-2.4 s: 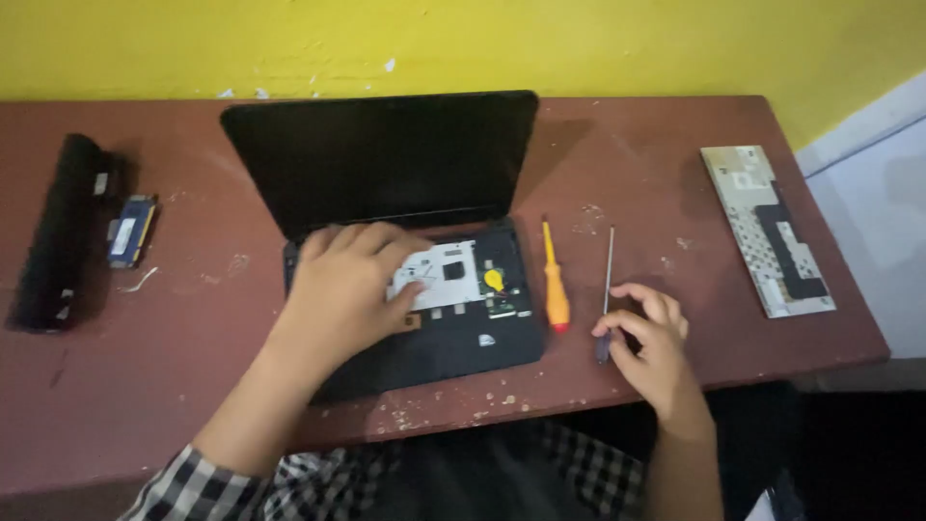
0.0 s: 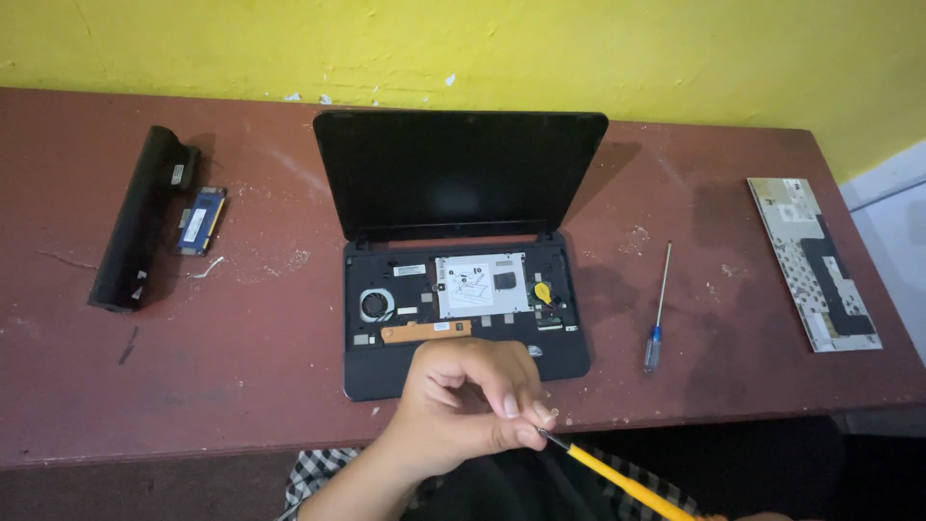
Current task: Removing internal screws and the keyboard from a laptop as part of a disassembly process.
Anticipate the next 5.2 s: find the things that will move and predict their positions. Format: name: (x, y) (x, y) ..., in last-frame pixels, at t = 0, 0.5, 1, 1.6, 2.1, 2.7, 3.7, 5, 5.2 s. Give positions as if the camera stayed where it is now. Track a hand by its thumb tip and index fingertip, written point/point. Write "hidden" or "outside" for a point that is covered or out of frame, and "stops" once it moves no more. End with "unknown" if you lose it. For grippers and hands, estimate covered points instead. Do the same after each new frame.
orange screwdriver with red cap: hidden (686, 443) (599, 240) (575, 229) (537, 224) (543, 210) (545, 215) stops
tiny screw: (543, 431) (535, 348) (531, 242) (514, 242) (508, 243) (519, 247) hidden hidden hidden
left hand: (541, 444)/(509, 416) (547, 364)/(540, 288) (541, 360)/(513, 284) (541, 357)/(511, 282) (540, 357)/(510, 276) (540, 353)/(512, 279) stops

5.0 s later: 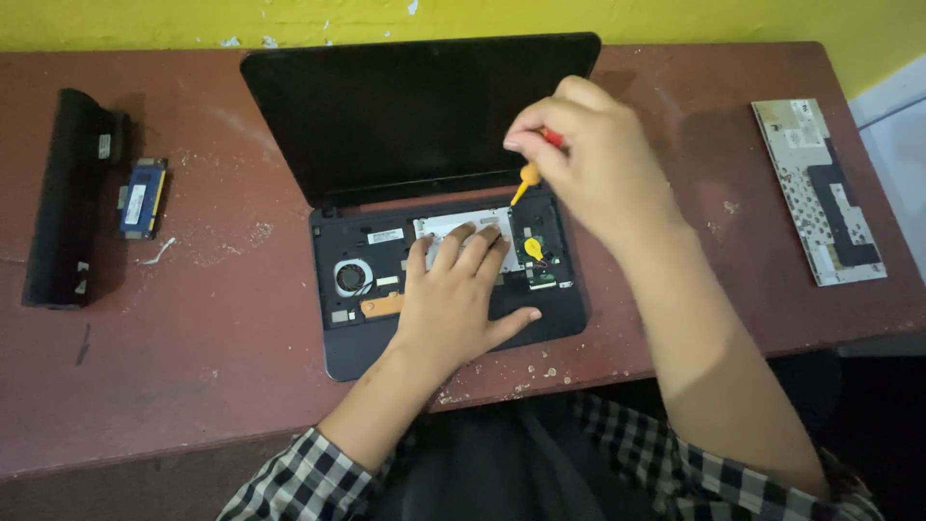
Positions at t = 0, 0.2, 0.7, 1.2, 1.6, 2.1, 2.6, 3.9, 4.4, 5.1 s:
orange screwdriver with red cap: (532, 171) (528, 168) (538, 160) (534, 170) (527, 173) (532, 176) (526, 167) (535, 173) (564, 162) (777, 212)
left hand: (536, 312)/(502, 238) (537, 312)/(501, 238) (536, 311)/(500, 237) (537, 312)/(502, 238) (537, 311)/(501, 239) (537, 312)/(502, 238) (537, 313)/(501, 237) (537, 312)/(502, 239) (538, 315)/(507, 241) (624, 163)/(635, 149)
right hand: (517, 133)/(516, 133) (535, 145)/(505, 137) (549, 136)/(508, 115) (531, 146)/(513, 142) (537, 151)/(499, 136) (535, 155)/(522, 156) (520, 162)/(500, 155) (551, 149)/(566, 138) (572, 130)/(598, 137) (822, 235)/(812, 238)

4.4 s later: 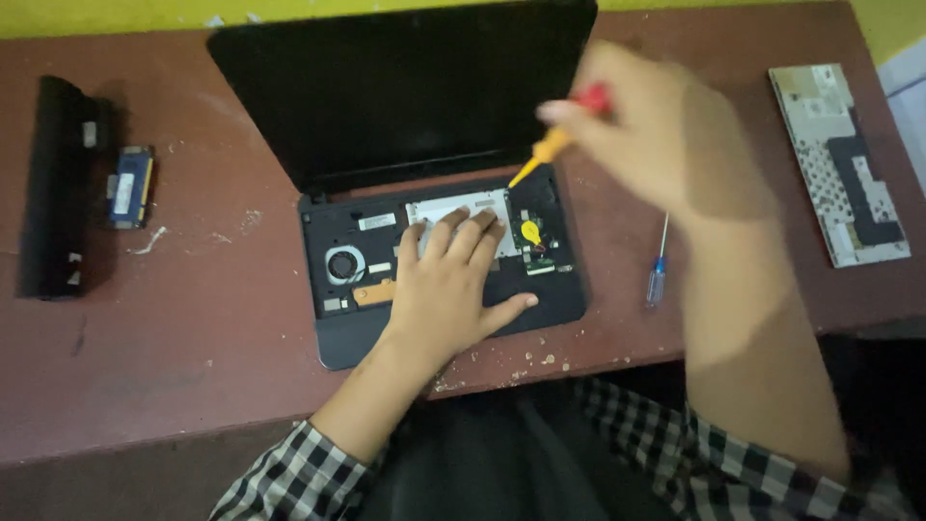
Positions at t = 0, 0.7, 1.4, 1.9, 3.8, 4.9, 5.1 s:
orange screwdriver with red cap: (557, 139) (791, 188) (792, 218) (713, 406) (688, 386) (577, 226) (555, 225)
tiny screw: hidden hidden hidden (569, 401) (522, 307) hidden hidden
left hand: (533, 300)/(500, 224) (628, 140)/(640, 125) (657, 175)/(665, 175) (572, 387)/(555, 391) (532, 381)/(529, 287) (509, 348)/(496, 249) (510, 347)/(498, 249)
right hand: (564, 104)/(593, 111) (839, 212)/(828, 216) (848, 244)/(857, 238) (732, 431)/(704, 386) (802, 458)/(788, 412) (583, 225)/(589, 204) (554, 232)/(545, 208)

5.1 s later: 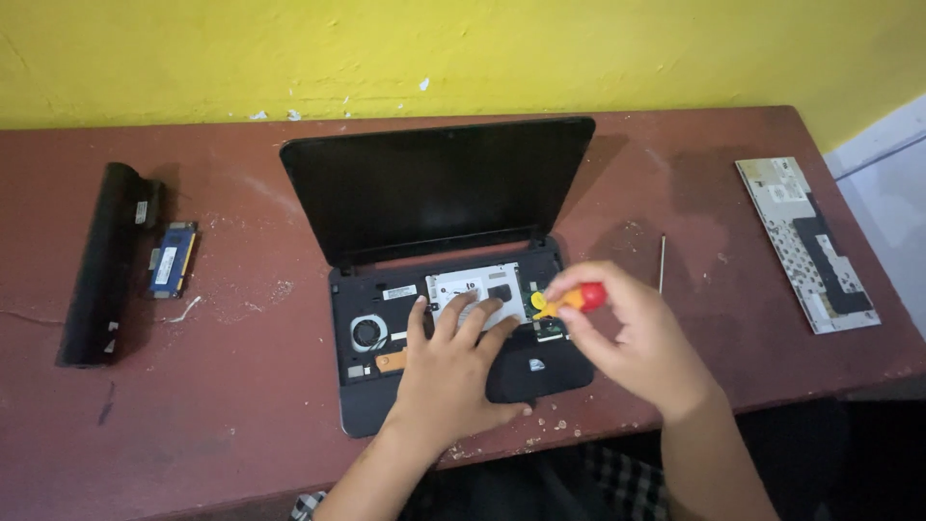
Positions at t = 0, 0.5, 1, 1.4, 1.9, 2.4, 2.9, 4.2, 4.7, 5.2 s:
right hand: (567, 307)/(560, 287) (561, 303)/(551, 289) (541, 298)/(529, 284) (560, 294)/(537, 261) (557, 287)/(561, 283) (561, 275)/(549, 280) (568, 284)/(567, 291) (573, 283)/(550, 292) (565, 289)/(562, 280) (582, 284)/(549, 261)

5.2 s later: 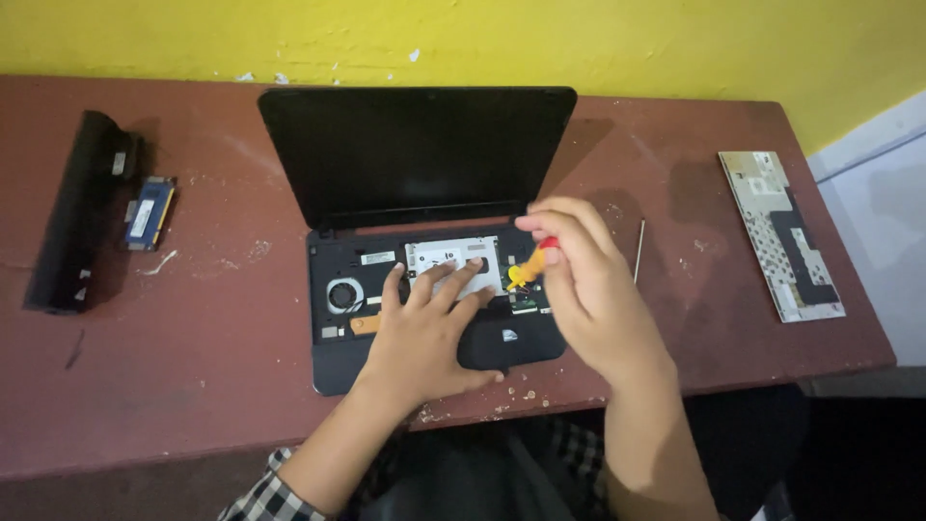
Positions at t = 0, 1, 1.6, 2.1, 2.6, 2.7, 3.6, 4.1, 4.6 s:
orange screwdriver with red cap: (534, 263) (551, 266) (536, 269) (522, 271) (554, 252) (541, 239) (452, 232) (392, 230) (400, 240)
left hand: (499, 376)/(487, 293) (500, 381)/(489, 293) (499, 382)/(489, 292) (498, 381)/(487, 292) (404, 283)/(402, 255) (396, 283)/(396, 262) (389, 277)/(391, 269) (339, 255)/(343, 245) (349, 262)/(351, 248)
right hand: (549, 243)/(519, 221) (573, 255)/(541, 225) (534, 253)/(532, 246) (522, 267)/(509, 261) (546, 264)/(554, 227) (525, 249)/(552, 204) (441, 244)/(470, 195) (387, 238)/(366, 217) (398, 232)/(389, 225)

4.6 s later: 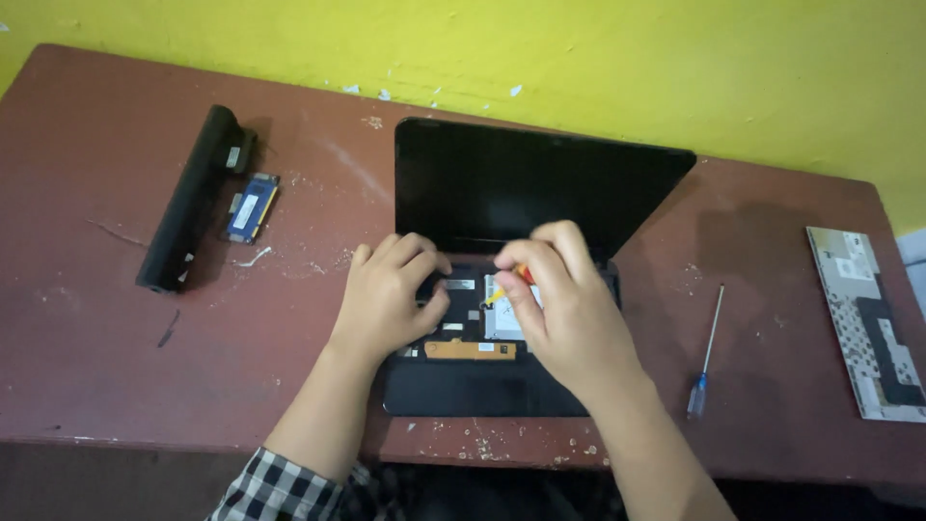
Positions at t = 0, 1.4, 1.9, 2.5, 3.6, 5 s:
orange screwdriver with red cap: (514, 281) (509, 294) (514, 293) (510, 288) (500, 275) (533, 272)
left hand: (438, 287)/(442, 273) (419, 258)/(402, 239) (421, 258)/(407, 243) (425, 257)/(410, 243) (429, 240)/(398, 189) (433, 249)/(395, 187)
right hand: (515, 273)/(504, 264) (521, 286)/(478, 271) (526, 284)/(489, 271) (507, 275)/(500, 260) (516, 268)/(480, 245) (494, 259)/(554, 267)

